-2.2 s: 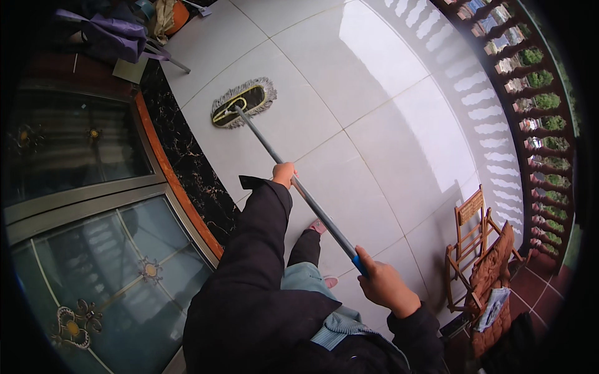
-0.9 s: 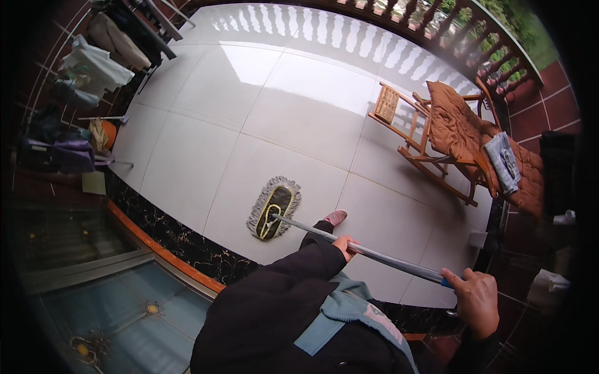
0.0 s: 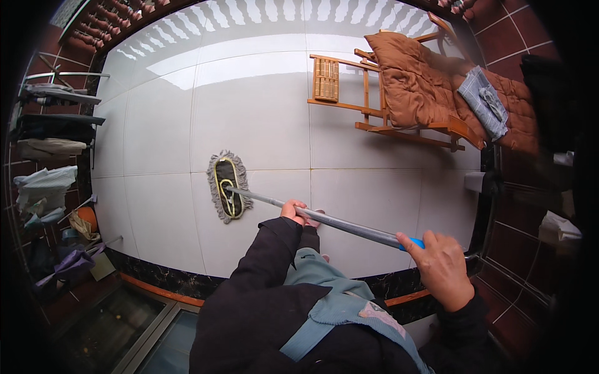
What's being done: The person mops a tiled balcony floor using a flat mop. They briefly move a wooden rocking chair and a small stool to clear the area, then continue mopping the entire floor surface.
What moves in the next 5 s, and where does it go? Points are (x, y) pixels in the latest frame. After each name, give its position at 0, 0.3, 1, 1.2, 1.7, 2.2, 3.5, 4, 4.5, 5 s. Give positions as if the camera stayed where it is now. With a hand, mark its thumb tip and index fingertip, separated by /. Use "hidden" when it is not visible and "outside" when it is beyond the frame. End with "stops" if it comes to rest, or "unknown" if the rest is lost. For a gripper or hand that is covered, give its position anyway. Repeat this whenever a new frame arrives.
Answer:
flat mop with metal pole and blue grip: (276, 203) (296, 176) (392, 234) (406, 258) (421, 267) (436, 260) (423, 271) (441, 277) (410, 255) (352, 250)
left hand: (298, 201)/(295, 204) (311, 182)/(310, 184) (394, 242)/(393, 245) (403, 264)/(402, 267) (395, 252)/(394, 253) (398, 243)/(396, 246) (396, 248)/(399, 249) (442, 261)/(441, 262) (421, 240)/(418, 242) (369, 223)/(370, 226)
right hand: (425, 251)/(404, 235) (418, 273)/(409, 250) (438, 346)/(445, 327) (434, 363)/(444, 346) (451, 355)/(466, 346) (470, 341)/(482, 330) (497, 319)/(496, 314) (515, 319)/(517, 312) (488, 324)/(494, 312) (481, 304)/(479, 295)

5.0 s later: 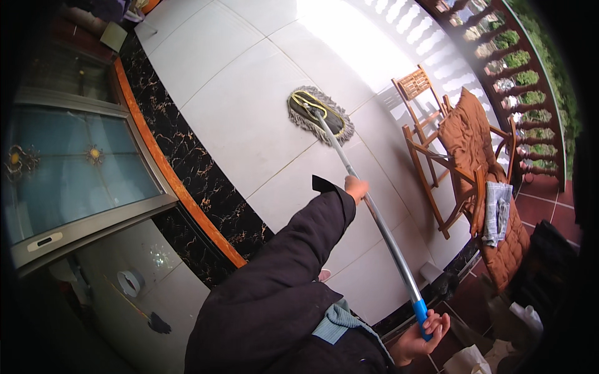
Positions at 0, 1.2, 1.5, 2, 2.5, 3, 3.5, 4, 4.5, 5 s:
flat mop with metal pole and blue grip: (349, 168) (331, 270) (358, 296) (355, 269) (347, 200) (271, 156) (210, 192) (262, 253) (345, 305) (342, 284)
left hand: (364, 182)/(361, 186) (351, 259)/(349, 268) (372, 293)/(373, 296) (366, 274)/(365, 274) (371, 208)/(370, 210) (315, 160)/(316, 166) (253, 186)/(256, 190) (296, 234)/(299, 237) (371, 293)/(371, 297) (373, 286)/(371, 289)
right hand: (440, 329)/(446, 314) (433, 372)/(430, 367) outside outside (374, 361)/(377, 355) (363, 325)/(363, 315) (302, 323)/(293, 317) outside outside outside

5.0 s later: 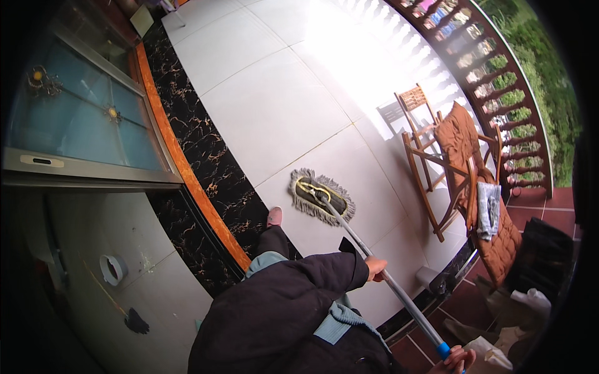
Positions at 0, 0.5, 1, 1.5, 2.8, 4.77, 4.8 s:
flat mop with metal pole and blue grip: (363, 249) (334, 137) (273, 88) (194, 98) (218, 207) (300, 181) (300, 187)
left hand: (386, 263)/(384, 267) (365, 160)/(365, 162) (311, 100)/(313, 106) (223, 104)/(225, 107) (249, 187)/(253, 195) (317, 202)/(312, 205) (316, 207)/(310, 210)
right hand: (461, 358)/(468, 352) (443, 244)/(440, 247) (372, 109)/(373, 108) (242, 120)/(233, 115) (334, 227)/(315, 219) (421, 327)/(427, 306) (422, 331)/(429, 311)

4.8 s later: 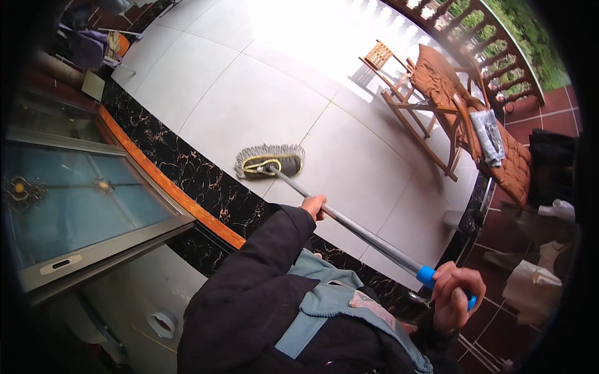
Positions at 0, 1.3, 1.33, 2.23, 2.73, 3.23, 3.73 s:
flat mop with metal pole and blue grip: (302, 191) (302, 163) (303, 156) (364, 205) (326, 280) (327, 268) (295, 151)
left hand: (325, 197)/(321, 202) (288, 168)/(288, 172) (290, 164)/(290, 168) (359, 209)/(356, 213) (300, 259)/(295, 264) (297, 249)/(298, 252) (279, 156)/(279, 160)
right hand: (456, 293)/(457, 273) (419, 280)/(414, 278) (416, 276)/(413, 273) (478, 310)/(477, 293) (431, 290)/(424, 283) (459, 285)/(456, 266) (399, 247)/(396, 243)

